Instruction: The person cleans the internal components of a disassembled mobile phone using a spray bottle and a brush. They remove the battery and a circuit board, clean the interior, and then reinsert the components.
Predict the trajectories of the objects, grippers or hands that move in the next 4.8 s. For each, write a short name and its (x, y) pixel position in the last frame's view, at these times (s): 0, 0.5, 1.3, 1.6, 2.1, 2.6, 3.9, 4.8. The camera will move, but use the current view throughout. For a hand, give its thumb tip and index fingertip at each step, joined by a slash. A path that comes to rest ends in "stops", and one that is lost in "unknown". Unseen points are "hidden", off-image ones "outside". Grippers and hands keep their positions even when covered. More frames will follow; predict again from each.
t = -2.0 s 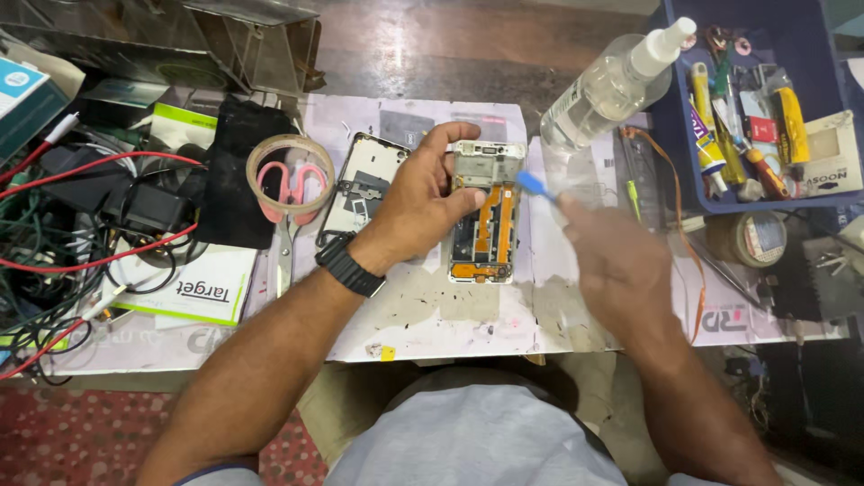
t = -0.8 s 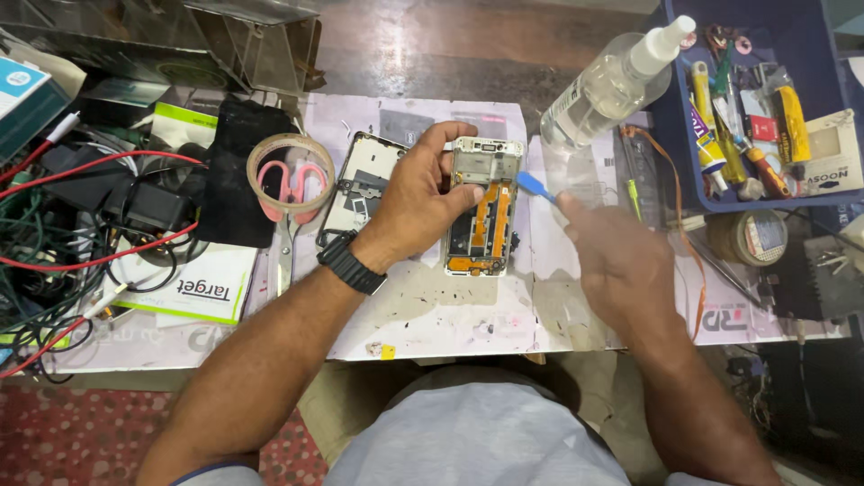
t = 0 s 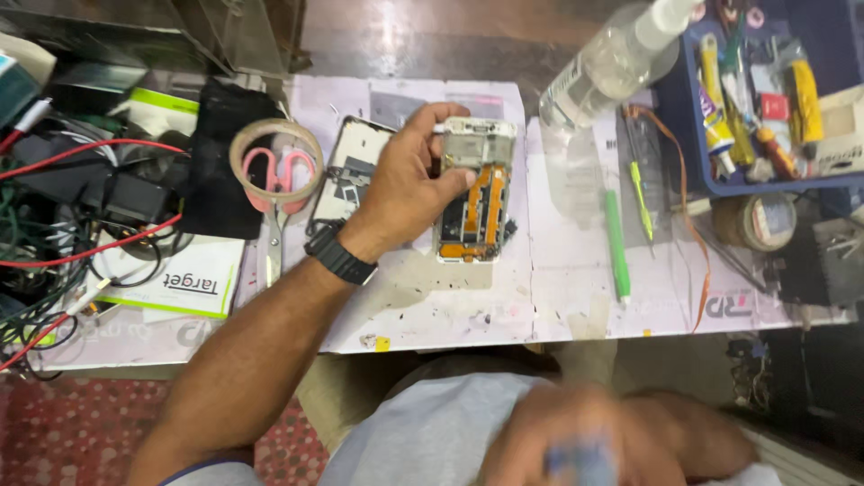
white phone chassis with orange flex cables: (474, 190) (478, 189) (478, 181) (478, 183) (481, 193) (445, 159) (466, 182) (468, 189)
blue cleaning brush: (578, 459) (565, 355) (555, 264) (555, 235) (561, 225) (564, 206) (533, 179) (533, 179)
small phone circuit board: (508, 231) (508, 231) (508, 231) (508, 231) (508, 231) (508, 231) (526, 223) (573, 189)
left hand: (470, 174)/(469, 115) (473, 174)/(470, 114) (472, 168)/(469, 106) (471, 170)/(469, 110) (478, 177)/(482, 116) (436, 139)/(415, 59) (460, 168)/(467, 164) (468, 174)/(469, 157)
right hand: outside outside (568, 277)/(555, 249) (570, 248)/(564, 224) (571, 248)/(568, 207) (549, 223)/(563, 200) (510, 257)/(564, 214) (620, 190)/(558, 179)

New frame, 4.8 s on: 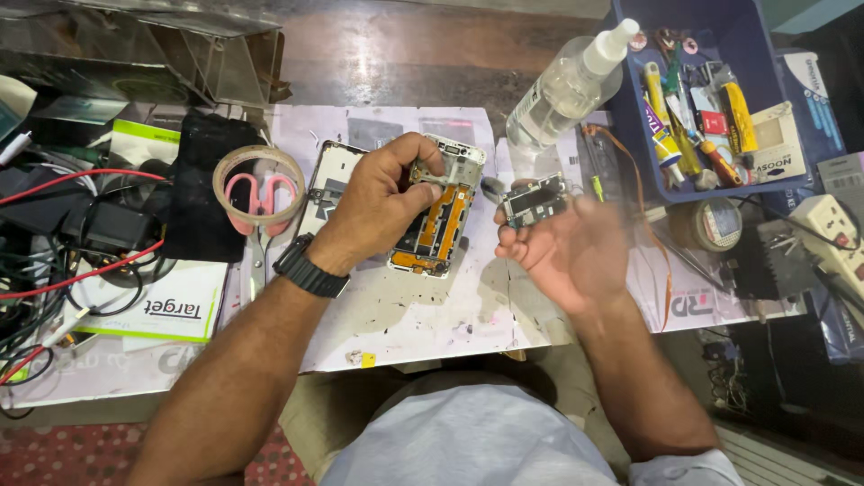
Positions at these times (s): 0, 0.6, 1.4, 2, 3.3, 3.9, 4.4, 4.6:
white phone chassis with orange flex cables: (439, 207) (446, 221) (442, 227) (442, 228) (442, 234) (442, 235) (426, 233) (424, 232)
small phone circuit board: (535, 203) (527, 179) (480, 182) (467, 187) (458, 190) (520, 152) (529, 161) (530, 164)
left hand: (438, 192)/(438, 177) (444, 211)/(447, 185) (443, 215)/(460, 144) (444, 214)/(461, 146) (442, 218)/(469, 170) (445, 218)/(460, 161) (422, 215)/(438, 155) (419, 215)/(433, 154)
right hand: (576, 201)/(521, 194) (525, 210)/(532, 168) (496, 199)/(497, 161) (487, 199)/(486, 168) (482, 198)/(481, 168) (543, 165)/(556, 137) (554, 168)/(566, 143) (555, 172)/(569, 141)

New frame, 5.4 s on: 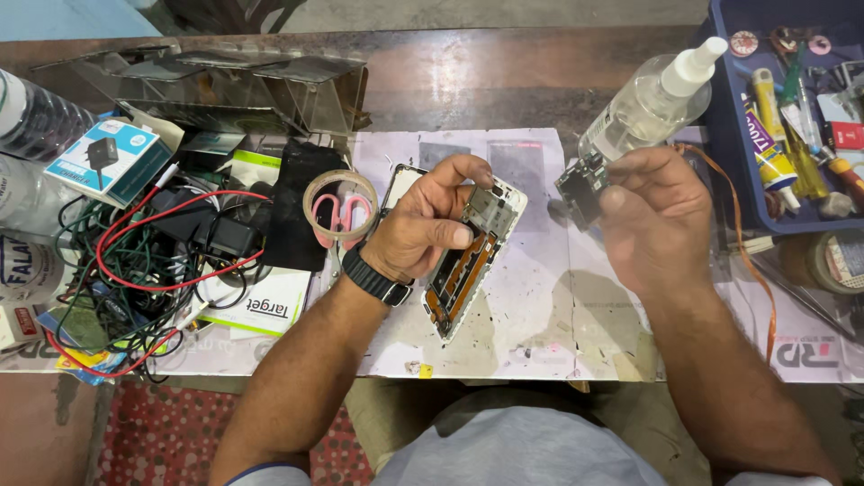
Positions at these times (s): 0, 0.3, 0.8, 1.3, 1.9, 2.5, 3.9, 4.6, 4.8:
white phone chassis with orange flex cables: (473, 254) (471, 254) (474, 248) (496, 229) (506, 232) (509, 240) (511, 249) stops
small phone circuit board: (583, 189) (583, 188) (553, 229) (530, 299) stops
left hand: (467, 238)/(484, 182) (466, 237)/(485, 182) (470, 232)/(485, 174) (490, 220)/(490, 167) (498, 228)/(498, 181) (501, 226)/(495, 174) (506, 238)/(498, 193) stops
right hand: (612, 197)/(622, 167) (612, 196)/(621, 172) (570, 230)/(568, 204) (552, 242)/(540, 232) (532, 237)/(533, 230) (540, 250)/(535, 240) (536, 252)/(533, 252) (541, 246)/(539, 247) (542, 247)/(540, 247)

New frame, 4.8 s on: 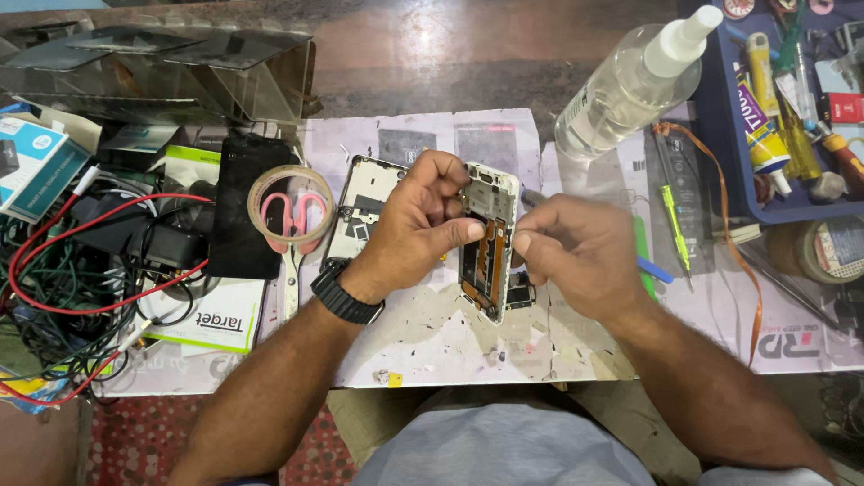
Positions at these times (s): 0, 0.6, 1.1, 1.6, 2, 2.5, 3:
white phone chassis with orange flex cables: (489, 242) (484, 230) (511, 225) (512, 234) stops
left hand: (481, 229)/(465, 183) (476, 217)/(455, 177) (464, 232)/(465, 143) (482, 237)/(467, 159) (482, 238)/(467, 163) (484, 238)/(467, 165) (470, 229)/(459, 154)
right hand: (521, 241)/(520, 241) (514, 242)/(516, 224) (538, 199)/(525, 187) (521, 200)/(506, 194) (521, 201)/(508, 192) (520, 201)/(508, 194) (524, 195)/(510, 182)

